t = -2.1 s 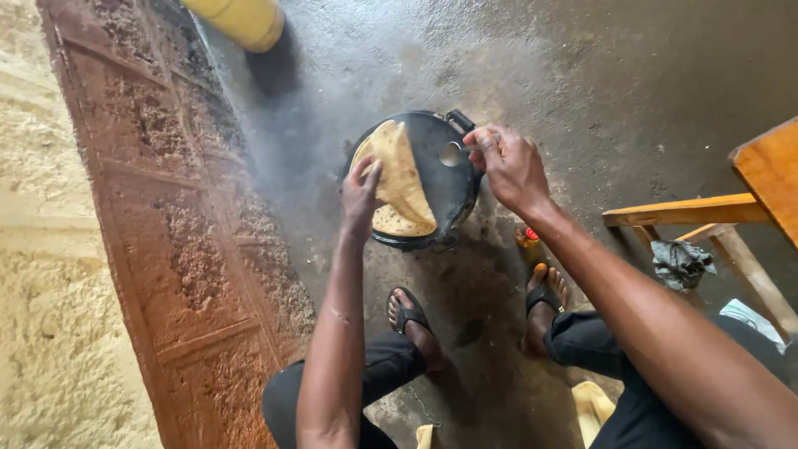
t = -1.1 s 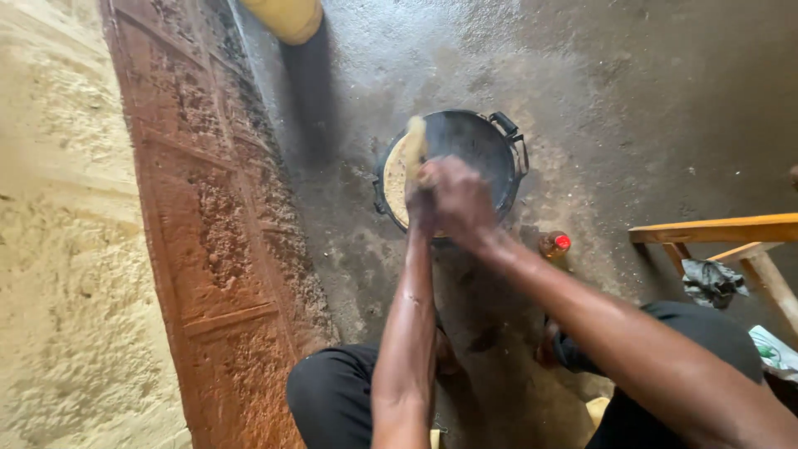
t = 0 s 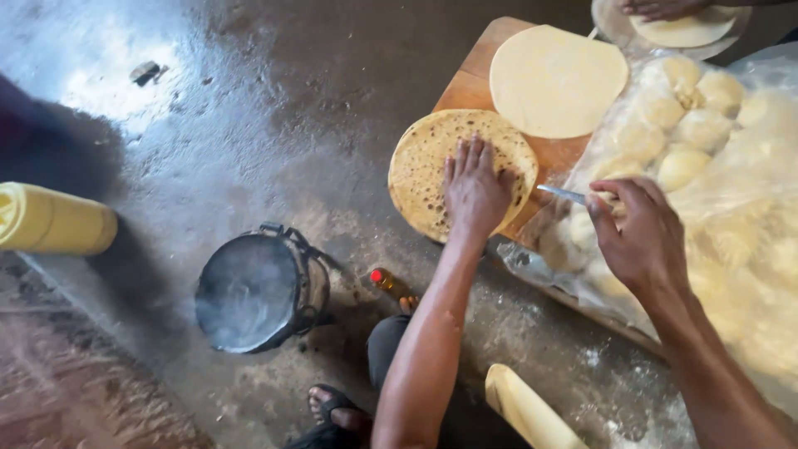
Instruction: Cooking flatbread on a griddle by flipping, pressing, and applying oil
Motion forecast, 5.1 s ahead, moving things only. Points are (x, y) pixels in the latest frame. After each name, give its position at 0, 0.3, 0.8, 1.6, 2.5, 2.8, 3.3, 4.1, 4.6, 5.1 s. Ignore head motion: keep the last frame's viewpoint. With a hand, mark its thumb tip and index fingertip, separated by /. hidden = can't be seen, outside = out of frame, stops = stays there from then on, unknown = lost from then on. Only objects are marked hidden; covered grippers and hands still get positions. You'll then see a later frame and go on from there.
raw rolled dough round: (557, 81) (557, 81) (543, 94) (338, 242) outside outside outside (306, 385) (233, 287) (237, 287)
left hand: (506, 173)/(483, 146) (493, 144)/(490, 131) (503, 126)/(517, 116) (430, 198)/(445, 197) (225, 437)/(225, 447) outside (214, 426)/(231, 425) (318, 355)/(319, 357) (250, 275)/(222, 271) (270, 267)/(230, 264)
right hand: (590, 200)/(593, 185) (605, 88)/(634, 75) (577, 52)/(586, 44) (552, 345)/(549, 342) (529, 311)/(522, 306) (527, 317)/(525, 313) (533, 313)/(532, 314) (295, 244)/(298, 238) (269, 222)/(267, 220) (274, 224)/(274, 223)

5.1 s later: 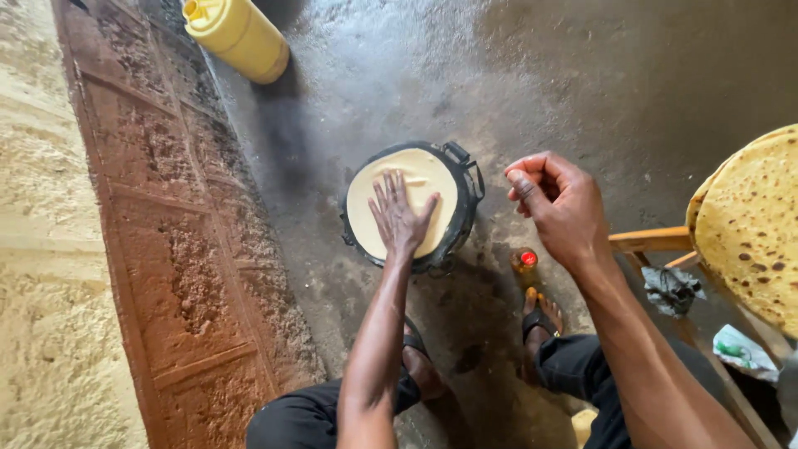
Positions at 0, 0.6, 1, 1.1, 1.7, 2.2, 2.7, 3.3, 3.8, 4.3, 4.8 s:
stack of cooked flatbreads: (754, 227) (754, 227) (754, 227) (754, 227) (754, 227) outside outside (759, 214) (428, 189) (405, 196) (407, 195)
metal spoon: outside outside outside outside outside outside outside outside (466, 141) (438, 148) (452, 162)
left hand: (439, 197)/(399, 172) (449, 203)/(413, 172) (474, 209)/(436, 178) (490, 217)/(459, 188) (666, 211)/(645, 201) (700, 242)/(667, 220) (716, 210)/(693, 211) (672, 208)/(662, 203) (390, 193)/(381, 187) (363, 196)/(354, 191) (348, 189)/(331, 176)
right hand: (512, 175)/(509, 172) (503, 180)/(500, 177) (517, 179)/(513, 176) (527, 180)/(521, 176) outside outside outside outside (461, 169)/(474, 172) (444, 172)/(445, 175) (458, 179)/(465, 170)

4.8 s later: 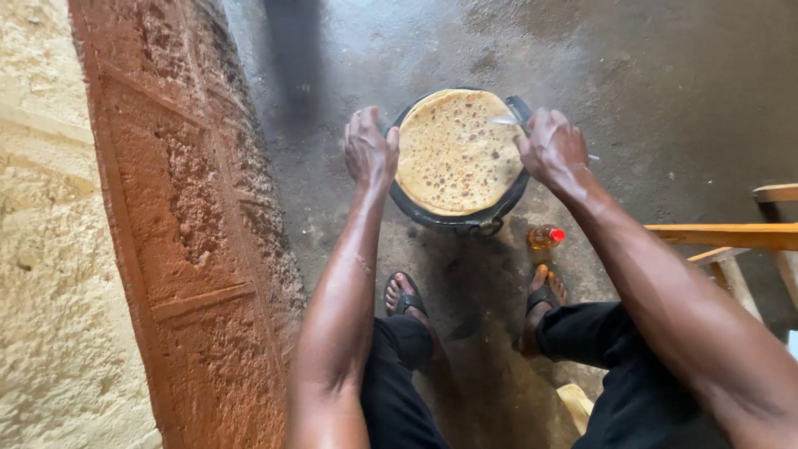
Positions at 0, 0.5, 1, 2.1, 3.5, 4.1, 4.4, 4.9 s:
stack of cooked flatbreads: (456, 151) (455, 151) (450, 149) (433, 155) (437, 155) (442, 152) (444, 151) (451, 149)
metal spoon: (515, 123) (560, 116) (642, 92) (541, 124) hidden (672, 145) (674, 170) (650, 166)
oil bottle with red cap: (544, 237) (544, 237) (544, 237) (544, 237) (558, 206) (558, 157) (560, 172) (546, 104)
left hand: (393, 133)/(376, 113) (478, 156)/(475, 113) (497, 157)/(478, 119) (447, 112)/(441, 124) (464, 150)/(454, 146) (470, 148)/(464, 139) (471, 146)/(465, 136) (504, 144)/(486, 138)
right hand: (521, 143)/(528, 134) (546, 150)/(540, 139) (586, 99)/(579, 106) (555, 123)/(521, 129) (538, 202)/(559, 206) (556, 187)/(584, 150) (556, 203)/(589, 170) (507, 147)/(551, 103)

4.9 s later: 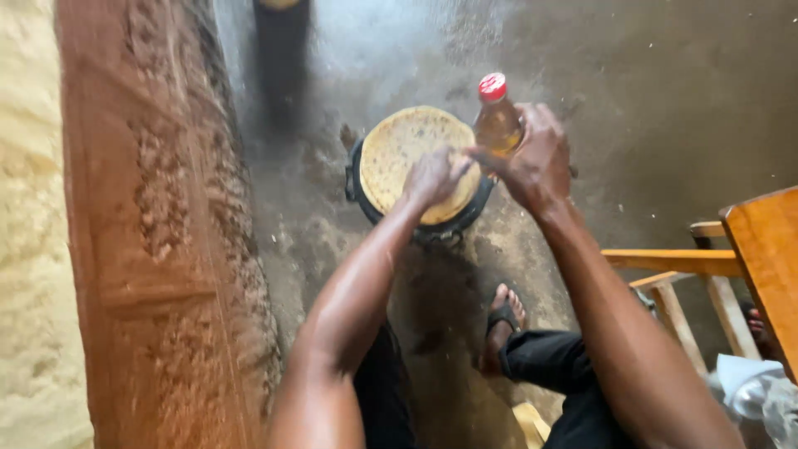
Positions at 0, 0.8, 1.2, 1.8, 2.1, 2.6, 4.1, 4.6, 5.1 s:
metal spoon: (572, 172) (621, 140) (624, 146) (626, 137) (631, 134) (634, 142) hidden hidden hidden
oil bottle with red cap: (497, 121) (587, 61) (599, 62) (612, 47) (617, 42) (627, 45) hidden hidden (454, 113)
small metal stove door: hidden hidden hidden hidden hidden hidden (414, 171) (407, 164) (423, 148)
left hand: (466, 160)/(451, 155) (457, 163)/(443, 132) (463, 174)/(451, 137) (463, 152)/(439, 124) (450, 147)/(424, 125) (468, 167)/(455, 130) (407, 164)/(408, 159) (398, 151)/(397, 147) (425, 133)/(421, 89)
right hand: (463, 158)/(504, 123) (517, 103)/(563, 75) (522, 104)/(570, 76) (523, 81)/(575, 71) (523, 82)/(578, 65) (530, 81)/(586, 65) unknown

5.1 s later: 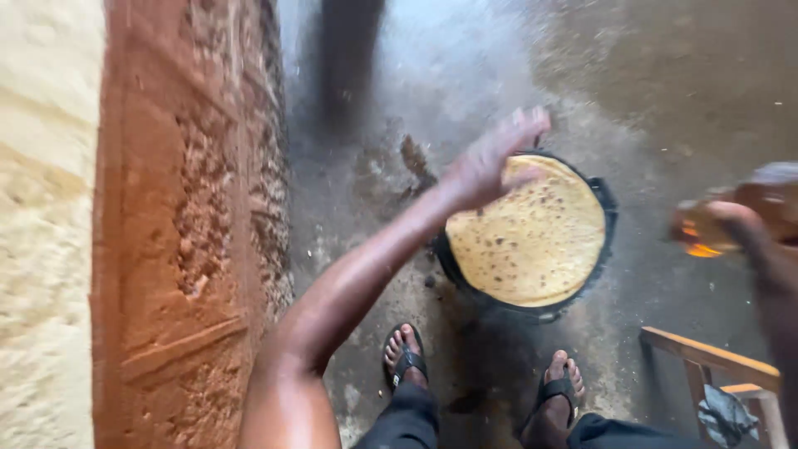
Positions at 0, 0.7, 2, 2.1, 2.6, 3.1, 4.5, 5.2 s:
stack of cooked flatbreads: (525, 231) (527, 222) (525, 223) (518, 229) (517, 238) (528, 242) (536, 239) (485, 224)
metal spoon: hidden hidden hidden hidden outside (719, 266) (637, 253) (732, 244)
oil bottle with red cap: (711, 227) outside (627, 363) stops
small metal stove door: (500, 177) (563, 154) stops
left hand: (536, 179)/(542, 124) (580, 243)/(566, 200) (576, 234)/(569, 190) (573, 218)/(548, 179) (575, 237)/(553, 191) (582, 258)/(582, 212) (505, 195)/(489, 184) (494, 207)/(476, 196)
right hand: (707, 209)/(726, 227) outside (594, 371)/(605, 337) (612, 374)/(618, 351) outside (776, 257)/(723, 257) (683, 256)/(647, 247) (796, 266)/(743, 244)

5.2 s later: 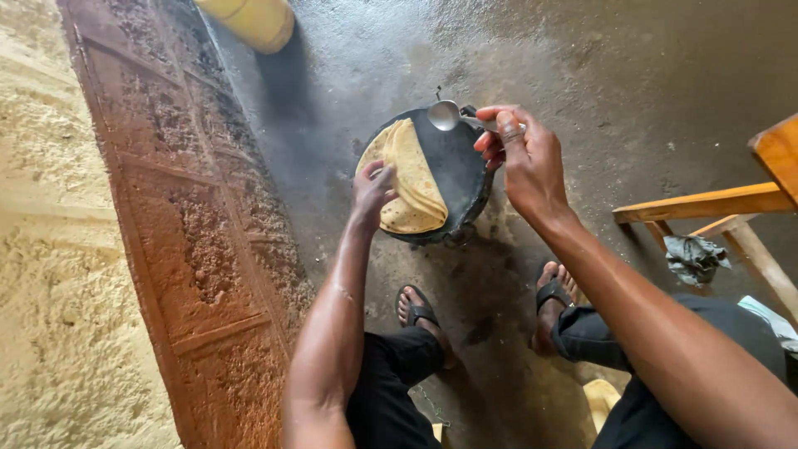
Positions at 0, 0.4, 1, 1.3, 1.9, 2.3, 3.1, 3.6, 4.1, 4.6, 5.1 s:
stack of cooked flatbreads: (400, 180) (418, 169) (420, 170) (420, 170) (410, 163) (419, 165) stops
metal spoon: (465, 120) (500, 94) (524, 81) (518, 96) (490, 130) (492, 173) (489, 153) (492, 157) (479, 156) (488, 155) (490, 154)
left hand: (397, 165)/(389, 162) (459, 163)/(448, 141) (462, 154)/(445, 124) (457, 148)/(431, 126) (451, 153)/(429, 127) (418, 162)/(401, 144) (470, 167)/(460, 143) (471, 172)/(464, 147) (460, 182)/(453, 160) (456, 179)/(458, 173) (458, 181)/(459, 176)
right hand: (505, 115)/(479, 116) (546, 91)/(517, 92) (572, 72)/(541, 75) (560, 84)/(533, 90) (516, 111)/(498, 124) (518, 137)/(503, 155) (514, 136)/(497, 144) (513, 139)/(497, 148) (510, 134)/(494, 145) (514, 134)/(500, 147) (517, 133)/(501, 146)

